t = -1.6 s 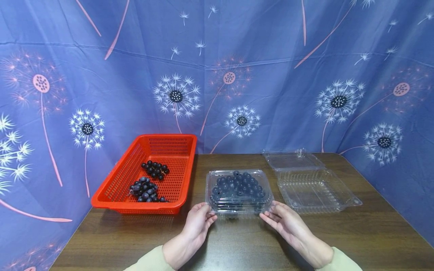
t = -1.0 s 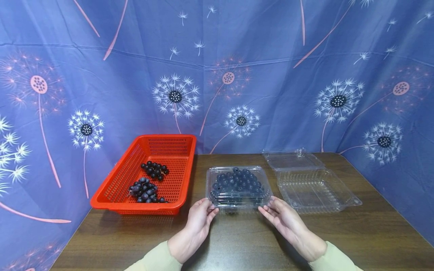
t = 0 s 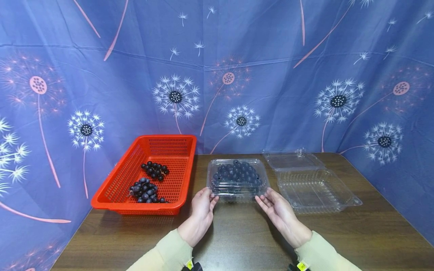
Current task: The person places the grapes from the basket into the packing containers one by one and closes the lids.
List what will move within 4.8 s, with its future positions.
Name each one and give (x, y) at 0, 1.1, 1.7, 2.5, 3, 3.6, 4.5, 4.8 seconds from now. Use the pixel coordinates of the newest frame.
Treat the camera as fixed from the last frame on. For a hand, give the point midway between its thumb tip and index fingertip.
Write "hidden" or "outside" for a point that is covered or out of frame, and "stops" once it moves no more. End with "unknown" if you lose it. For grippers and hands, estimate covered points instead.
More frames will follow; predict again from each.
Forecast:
closed clear plastic container of grapes: (237, 179) (235, 170) (235, 168) (235, 164) (235, 162) stops
left hand: (214, 191) (214, 179) (215, 176) (215, 172) (216, 170) (216, 167) (214, 166) (218, 168)
right hand: (273, 192) (269, 180) (268, 177) (267, 173) (266, 171) (266, 168) (268, 167) (266, 171)

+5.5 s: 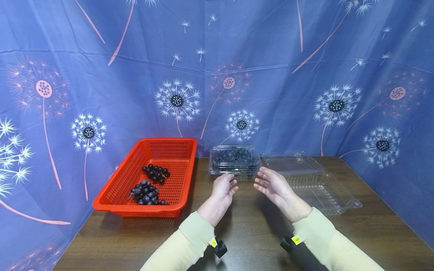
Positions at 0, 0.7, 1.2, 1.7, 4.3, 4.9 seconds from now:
left hand: (237, 175) (254, 178) (264, 182) (268, 185) (291, 196) (291, 197)
right hand: (266, 170) (282, 157) (299, 153) (317, 151) (341, 182) (341, 184)

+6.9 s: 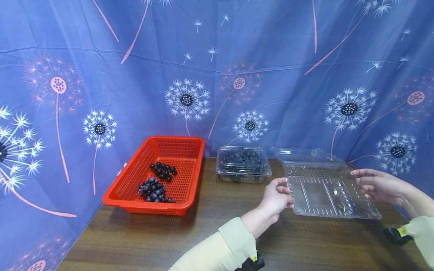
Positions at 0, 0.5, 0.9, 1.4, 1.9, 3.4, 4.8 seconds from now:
empty open clear clamshell container: (321, 182) (318, 178) (313, 177) (305, 175) (299, 175) (273, 183) (253, 189)
left hand: (297, 193) (293, 190) (286, 190) (278, 188) (270, 189) (243, 199) (223, 208)

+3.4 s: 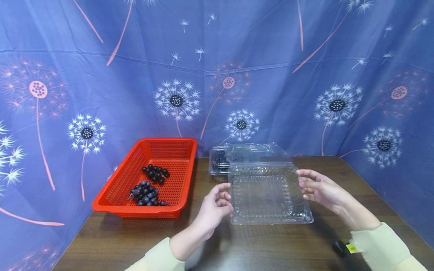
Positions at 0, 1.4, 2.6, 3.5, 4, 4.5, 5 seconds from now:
empty open clear clamshell container: (264, 181) (245, 188) (241, 190) stops
left hand: (236, 199) (216, 209) (211, 212) stops
right hand: (304, 180) (282, 192) (277, 204) (277, 208) stops

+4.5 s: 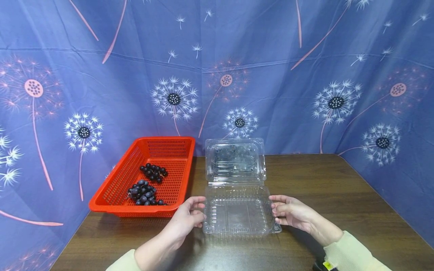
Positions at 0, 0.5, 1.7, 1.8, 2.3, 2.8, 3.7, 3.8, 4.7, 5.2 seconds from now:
bunch of dark purple grapes: (144, 193) (144, 193) (144, 193) (144, 193) (144, 193) (144, 193) (144, 193) (144, 193) (144, 193) (149, 202)
left hand: (209, 211) (209, 209) (184, 194) (180, 192) (165, 188) (156, 187) (150, 196) (151, 198) (156, 199) (157, 198)

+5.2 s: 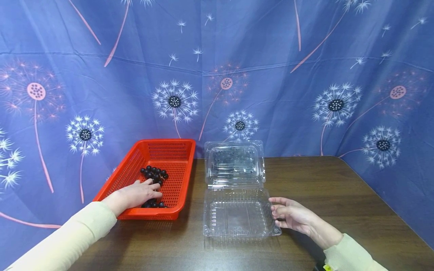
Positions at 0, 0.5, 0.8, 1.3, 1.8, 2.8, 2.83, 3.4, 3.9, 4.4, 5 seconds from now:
bunch of dark purple grapes: (149, 202) (148, 202) (148, 202) (148, 201) (151, 201) (151, 201) (152, 200) (153, 193) (154, 186) (159, 180) (168, 171)
left hand: (158, 200) (158, 199) (158, 199) (158, 198) (156, 203) (152, 198) (152, 198) (155, 192) (158, 184) (163, 179) (170, 172)

